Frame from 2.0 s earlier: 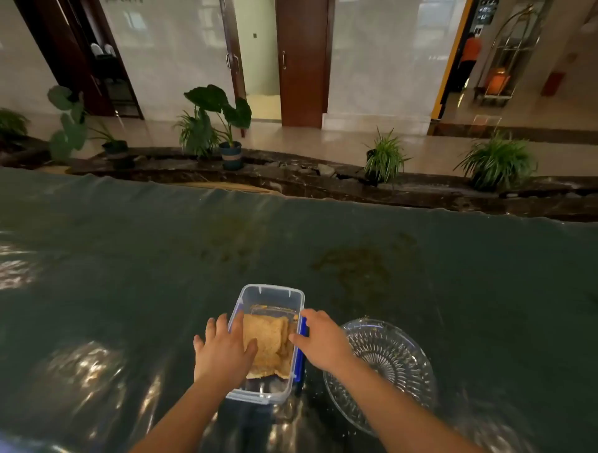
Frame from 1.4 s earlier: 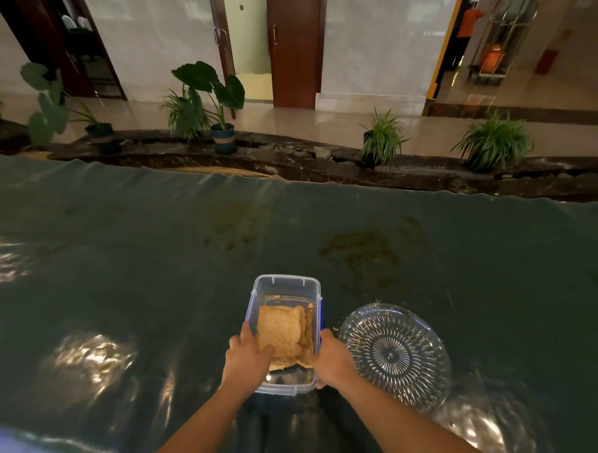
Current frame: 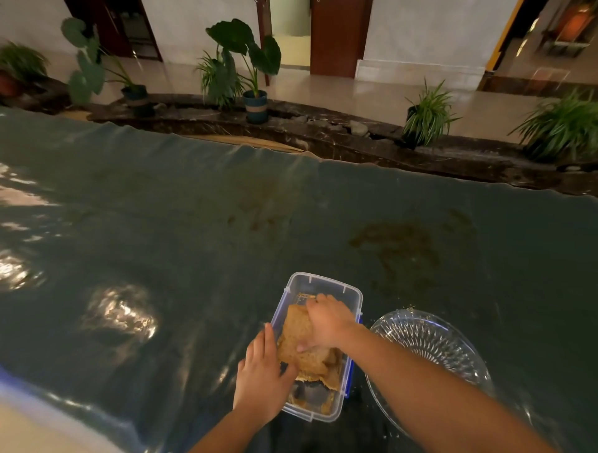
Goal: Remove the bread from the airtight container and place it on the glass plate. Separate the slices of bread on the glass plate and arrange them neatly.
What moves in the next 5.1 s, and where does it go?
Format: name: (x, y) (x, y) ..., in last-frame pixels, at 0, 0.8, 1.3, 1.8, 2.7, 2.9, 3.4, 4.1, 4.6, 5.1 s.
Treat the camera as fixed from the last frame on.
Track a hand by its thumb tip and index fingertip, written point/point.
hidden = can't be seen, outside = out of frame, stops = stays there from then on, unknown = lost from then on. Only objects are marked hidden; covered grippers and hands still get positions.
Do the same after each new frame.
clear plastic container with blue clips: (313, 346) (313, 346) (313, 346) (313, 346) (313, 346) (313, 346) (313, 346) (313, 344) (300, 340) (300, 340)
slice of bread: (303, 340) (418, 335) (424, 349) (431, 350) (431, 350) (431, 350) (431, 350) (431, 350) (431, 350) (420, 339)
slice of bread: hidden (319, 353) (319, 353) (319, 353) (314, 360) (313, 362) (353, 321) (418, 390) (409, 387) (409, 387)
slice of bread: hidden hidden hidden hidden hidden hidden (376, 315) (447, 397) (441, 404) (441, 404)
left hand: (291, 359)/(266, 321) (303, 359)/(267, 324) (303, 358)/(267, 324) (302, 358)/(267, 323) (297, 358)/(266, 326) (297, 359)/(266, 326) (297, 356)/(268, 325) (302, 363)/(286, 328) (413, 364)/(423, 354) (421, 352)/(422, 346)
right hand: (293, 348)/(306, 308) (416, 330)/(428, 319) (430, 349)/(445, 349) (374, 319)/(376, 302) (311, 358)/(315, 328) (307, 357)/(313, 331) (359, 315)/(372, 301) (441, 395)/(457, 386) (467, 362)/(469, 362) (452, 350)/(446, 346)

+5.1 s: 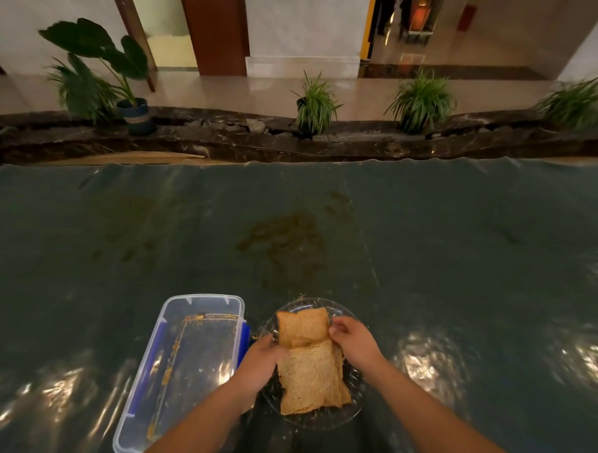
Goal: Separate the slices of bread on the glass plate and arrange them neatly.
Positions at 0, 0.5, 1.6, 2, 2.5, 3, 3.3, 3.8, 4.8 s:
slice of bread: (303, 329) (307, 326) (303, 323) (305, 320) (307, 324) (307, 324) (307, 324) (302, 322) (349, 324)
slice of bread: (307, 377) (307, 377) (307, 377) (307, 377) (308, 376) (299, 374) (296, 374) (296, 376) (288, 363)
slice of bread: (337, 383) (337, 383) (337, 383) (337, 383) (339, 375) (337, 388) (332, 394) stops
left hand: (297, 344)/(300, 337) (292, 349)/(291, 335) (293, 338)/(282, 324) (297, 337)/(289, 319) (302, 367)/(295, 355) (292, 361)/(289, 350) (291, 361)/(286, 346) (289, 362)/(284, 345) (277, 345)/(278, 331)
right hand: (333, 329)/(329, 326) (337, 332)/(336, 333) (322, 329)/(321, 327) (327, 330)/(326, 325) (335, 350)/(339, 344) (342, 358)/(343, 356) (343, 353)/(342, 348) (312, 327)/(328, 315) (364, 318)/(366, 314)

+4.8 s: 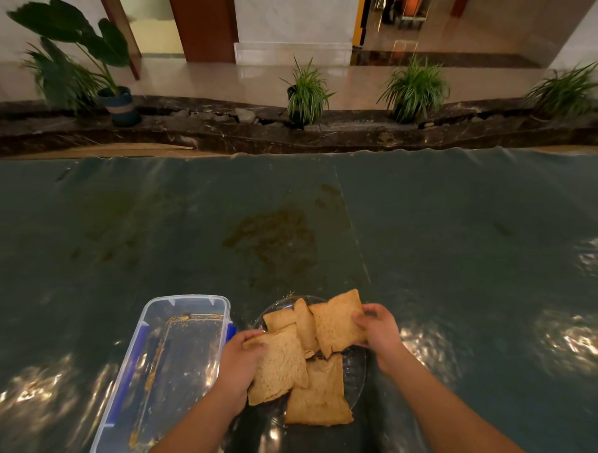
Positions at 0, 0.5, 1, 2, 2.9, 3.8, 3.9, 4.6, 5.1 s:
slice of bread: (338, 322) (338, 338) (332, 345) (343, 345) (346, 340) (346, 340) (346, 340) (341, 339) (351, 337)
slice of bread: (277, 363) (279, 360) (280, 363) (283, 352) (280, 352) (276, 359) (276, 359) (277, 356) (278, 348)
left hand: (264, 346)/(265, 331) (266, 336)/(269, 323) (269, 337)/(268, 322) (282, 337)/(279, 312) (289, 375)/(295, 320) (303, 417)/(307, 398) (302, 420)/(306, 399) (285, 383)/(283, 346) (275, 366)/(274, 344)
right hand: (354, 316)/(356, 312) (357, 332)/(358, 327) (320, 307)/(321, 305) (357, 331)/(358, 329) (337, 435)/(333, 405) (325, 425)/(328, 388) (326, 422)/(327, 388) (351, 346)/(361, 344) (364, 345)/(367, 344)

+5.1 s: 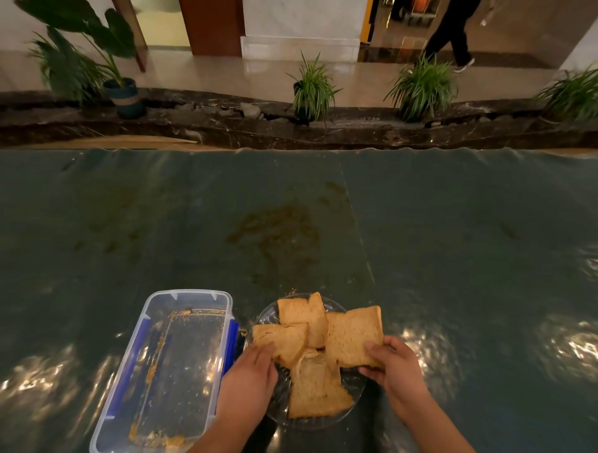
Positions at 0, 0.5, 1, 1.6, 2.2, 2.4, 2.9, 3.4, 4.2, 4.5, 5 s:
slice of bread: (354, 337) (338, 340) (334, 349) (330, 352) (330, 351) (333, 350) (335, 349) stops
left hand: (276, 363)/(276, 341) (288, 383)/(299, 352) (293, 388)/(301, 353) (294, 351)/(284, 319) (284, 332)/(282, 306) (287, 370)/(282, 329) (273, 373)/(264, 336) (271, 388)/(260, 344) (290, 401)/(296, 355) (287, 402)/(296, 355) (286, 404)/(296, 357)
right hand: (367, 346)/(370, 344) (352, 351)/(355, 347) (343, 357)/(359, 337) (327, 329)/(331, 309) (330, 324)/(333, 307) (351, 347)/(357, 331) (353, 372)/(358, 354) (346, 409)/(345, 390) (313, 360)/(316, 332) (316, 353)/(314, 328) (321, 347)/(309, 323)

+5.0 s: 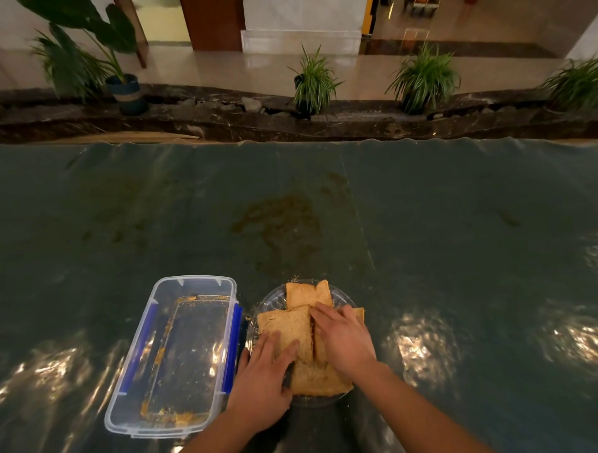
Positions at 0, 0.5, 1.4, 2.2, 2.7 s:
left hand: (289, 383)/(298, 338) (284, 385)/(297, 342) (286, 408)/(298, 377) (287, 402)/(294, 373) (285, 396)/(285, 359)
right hand: (323, 329)/(311, 306) (356, 333)/(358, 314) (337, 381)/(334, 373) (332, 390)/(333, 366) (351, 369)/(352, 364)

